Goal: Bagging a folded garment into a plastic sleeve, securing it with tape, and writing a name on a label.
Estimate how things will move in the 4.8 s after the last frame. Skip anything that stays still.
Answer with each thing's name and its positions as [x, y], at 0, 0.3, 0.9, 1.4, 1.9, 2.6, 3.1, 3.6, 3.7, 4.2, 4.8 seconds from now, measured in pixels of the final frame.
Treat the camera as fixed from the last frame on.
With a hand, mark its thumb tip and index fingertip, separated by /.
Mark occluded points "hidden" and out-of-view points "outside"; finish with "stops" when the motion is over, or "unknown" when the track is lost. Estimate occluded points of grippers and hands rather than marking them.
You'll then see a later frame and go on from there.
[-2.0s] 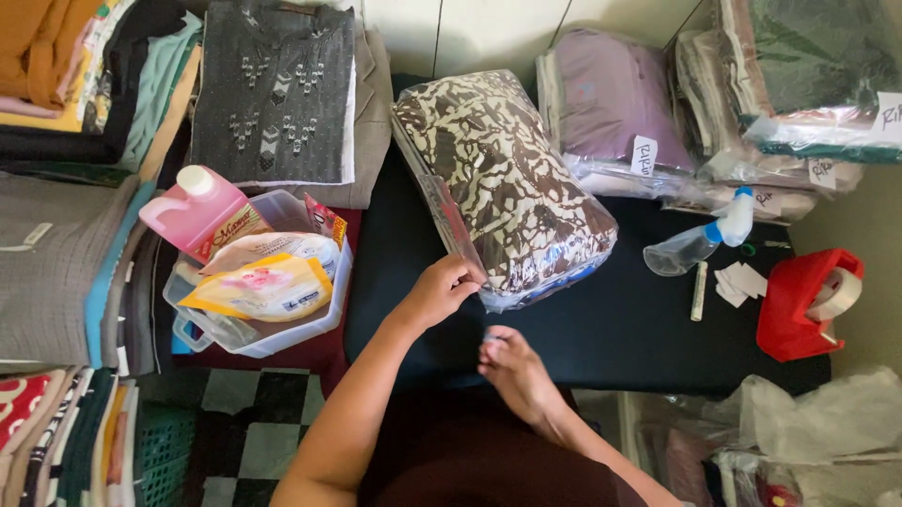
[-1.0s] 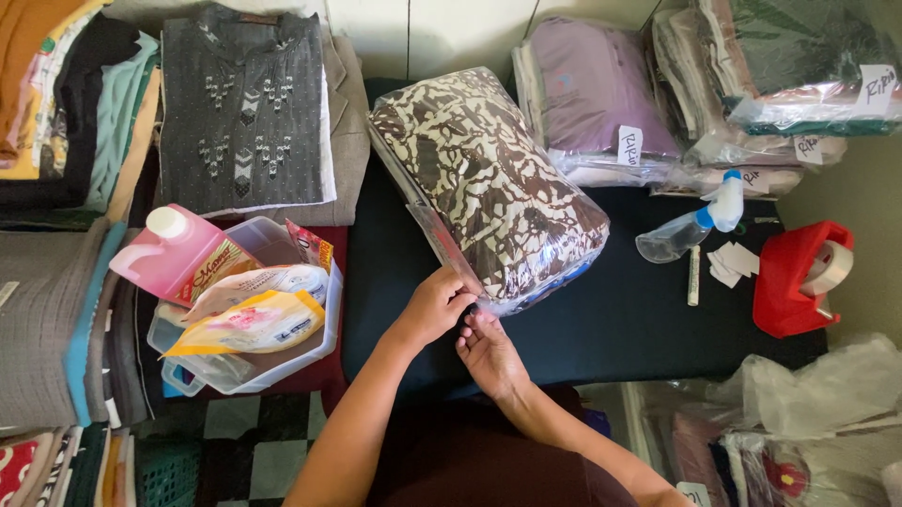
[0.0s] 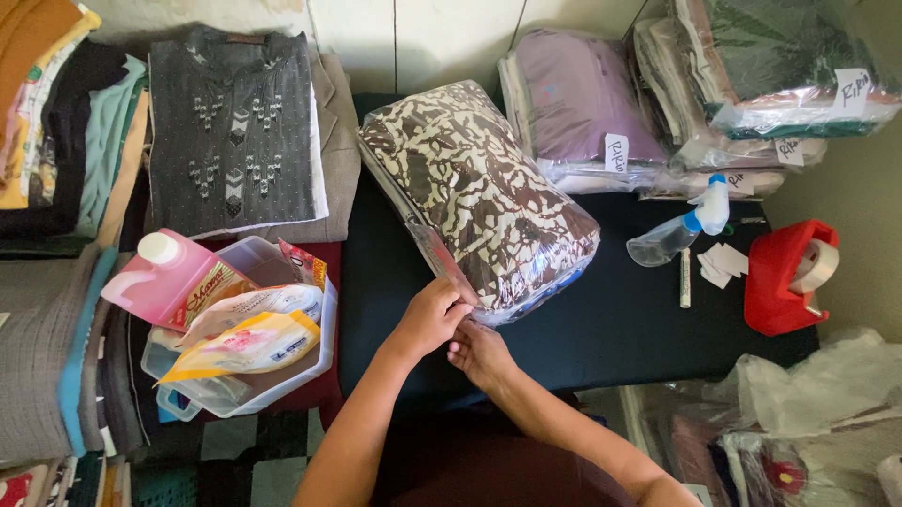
plastic-bagged brown and cream patterned clothes: [479, 199] [479, 199] [478, 199] [478, 201] [478, 202] [481, 203] [493, 208] [493, 208] [496, 207] [497, 206] [486, 206]
clear plastic ruler: [440, 258] [438, 255] [435, 258] [435, 258] [434, 256] [434, 256] [365, 222] [596, 283] [660, 274] [710, 290] [728, 288]
left hand: [467, 304]/[469, 301] [467, 307]/[468, 300] [468, 305]/[469, 299] [466, 304]/[468, 300] [467, 305]/[468, 302] [468, 305]/[470, 301] [441, 287]/[439, 283] [538, 351]/[542, 302] [529, 332]/[526, 277] [510, 314]/[518, 275] [506, 322]/[503, 267]
right hand: [463, 318]/[455, 323] [462, 316]/[451, 331] [462, 314]/[452, 333] [457, 315]/[449, 330] [470, 316]/[460, 336] [464, 319]/[451, 341] [477, 352]/[471, 368] [562, 350]/[557, 324] [633, 344]/[631, 318] [680, 333]/[702, 321] [593, 247]/[596, 222]

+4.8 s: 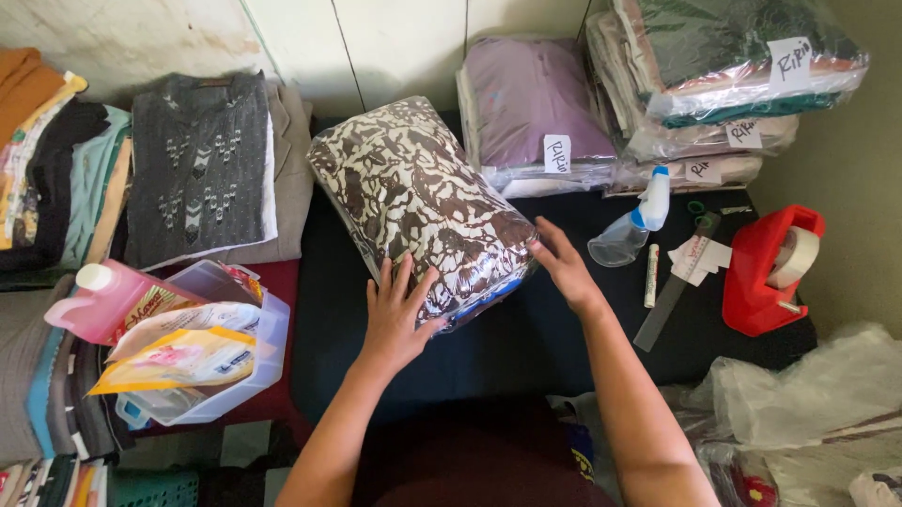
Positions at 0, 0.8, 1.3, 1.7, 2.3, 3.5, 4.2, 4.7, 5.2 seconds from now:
plastic-bagged brown and cream patterned clothes: [424, 211] [419, 213] [420, 211] [417, 212] [421, 227] [462, 288] [463, 309] [468, 313] [404, 310]
left hand: [444, 325]/[434, 271] [410, 324]/[388, 268] [422, 323]/[389, 268] [433, 322]/[399, 261] [367, 279]/[360, 264] [346, 182]/[353, 198] [340, 288]/[337, 287] [397, 243]/[397, 268] [319, 318]/[324, 328]
right hand: [536, 245]/[543, 220] [499, 292]/[522, 247] [492, 293]/[524, 246] [487, 301]/[524, 243] [504, 264]/[507, 251] [559, 351]/[572, 343] [623, 340]/[633, 343] [551, 345]/[538, 342] [489, 259]/[475, 262]

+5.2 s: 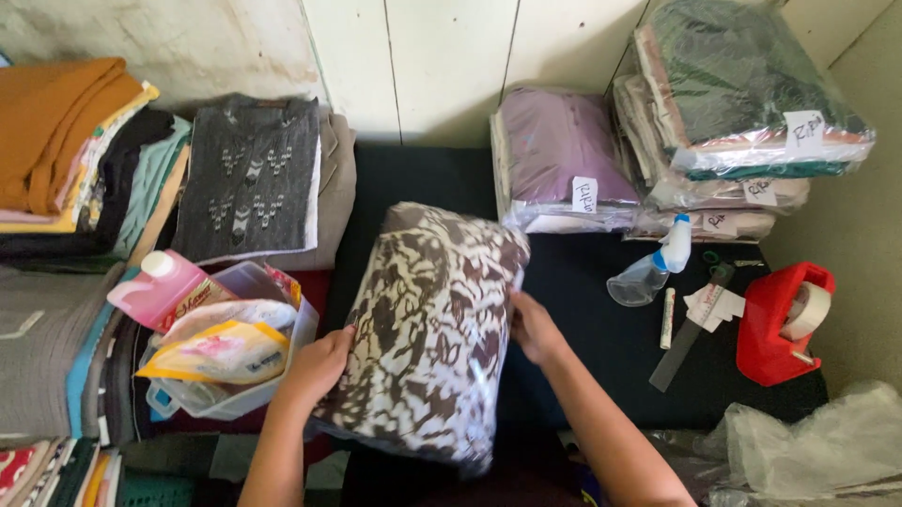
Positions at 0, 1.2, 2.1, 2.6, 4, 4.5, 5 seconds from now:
plastic-bagged brown and cream patterned clothes: [428, 332] [436, 237] [443, 235] [440, 236] [421, 235] [425, 235] [433, 234]
clear plastic ruler: [692, 327] [692, 327] [692, 327] [718, 315] [402, 295] [383, 298] [389, 278]
left hand: [351, 331]/[351, 343] [393, 300]/[380, 285] [378, 344]/[367, 350] [379, 344]/[373, 340] [374, 352]/[371, 355] [397, 345]/[394, 346] [408, 340]/[406, 337]
right hand: [514, 291]/[500, 293] [504, 283]/[506, 267] [544, 327]/[556, 331] [700, 354]/[721, 341] [386, 318]/[388, 319] [380, 314]/[379, 310] [382, 310]/[386, 305]

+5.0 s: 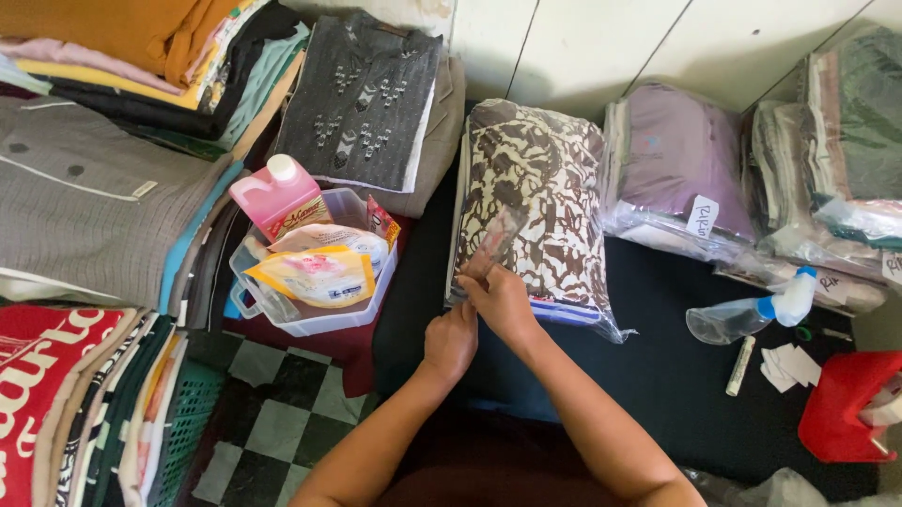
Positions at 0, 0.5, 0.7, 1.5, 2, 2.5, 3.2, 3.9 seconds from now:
clear plastic ruler: [488, 251] [502, 232] [504, 236] [489, 234] [492, 234] [491, 235] [489, 234] [500, 242]
right hand: [462, 278]/[466, 274] [494, 303]/[505, 286] [516, 332]/[524, 318] outside/[900, 444] [882, 432]/[873, 434] [891, 459]/[891, 456] [886, 459]/[881, 462] [624, 366]/[625, 352]

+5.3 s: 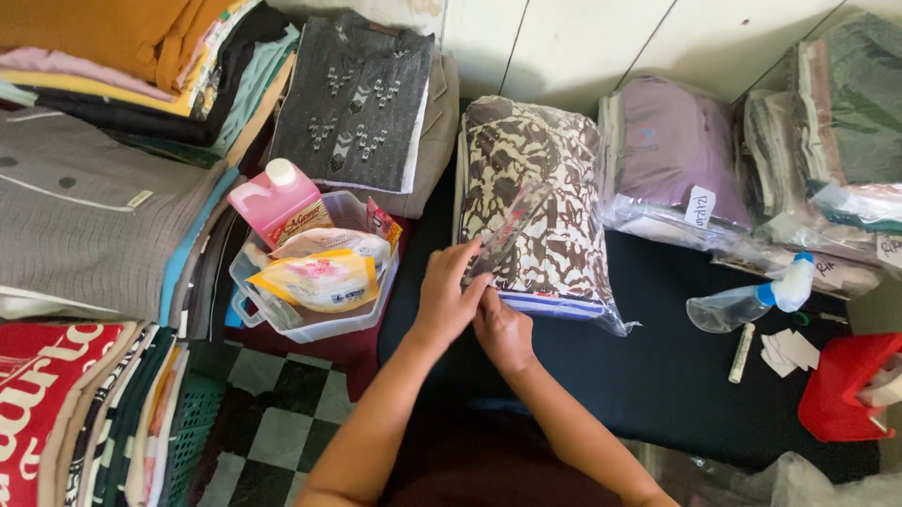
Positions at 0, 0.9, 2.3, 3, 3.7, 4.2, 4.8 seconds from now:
clear plastic ruler: [505, 237] [495, 239] [495, 231] [495, 228] [485, 245] stops
left hand: [480, 270]/[475, 243] [479, 262]/[481, 252] [465, 294]/[461, 266] [474, 281]/[470, 252] [469, 270]/[468, 261] stops
right hand: [477, 298]/[483, 302] [478, 298]/[488, 301] [481, 303]/[489, 298] [485, 304]/[491, 307] [485, 300]/[493, 309] [486, 298]/[498, 318] [478, 296]/[495, 311]

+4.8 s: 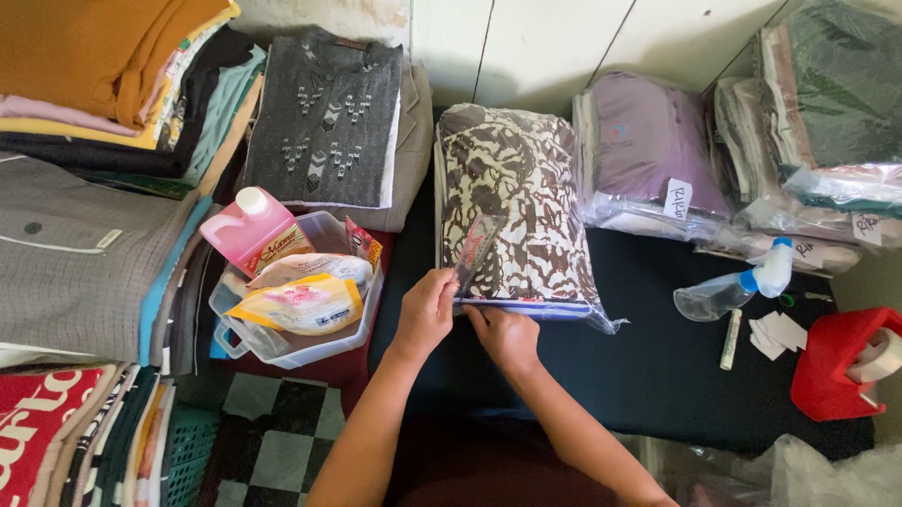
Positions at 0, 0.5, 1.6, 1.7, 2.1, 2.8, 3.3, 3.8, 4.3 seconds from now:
plastic-bagged brown and cream patterned clothes: [513, 211] [512, 212] [513, 218] [513, 218] [513, 218] [513, 218] [519, 220] [508, 220] [521, 239]
clear plastic ruler: [474, 252] [473, 251] [426, 182] [442, 190] [556, 362] [564, 367] [559, 372] stops
left hand: [454, 282]/[452, 273] [453, 283]/[451, 275] [452, 259]/[447, 244] [473, 276]/[468, 265] [551, 365]/[569, 352] [571, 358]/[587, 347] [591, 334]/[614, 281] [453, 258]/[440, 248] [486, 297]/[474, 286]
right hand: [466, 308]/[485, 321] [476, 309]/[489, 325] [524, 362]/[539, 378] [563, 360]/[570, 374] [831, 407]/[855, 406] [884, 380]/[885, 384] [597, 336]/[621, 304] [611, 307]/[598, 283] [645, 312]/[622, 296]

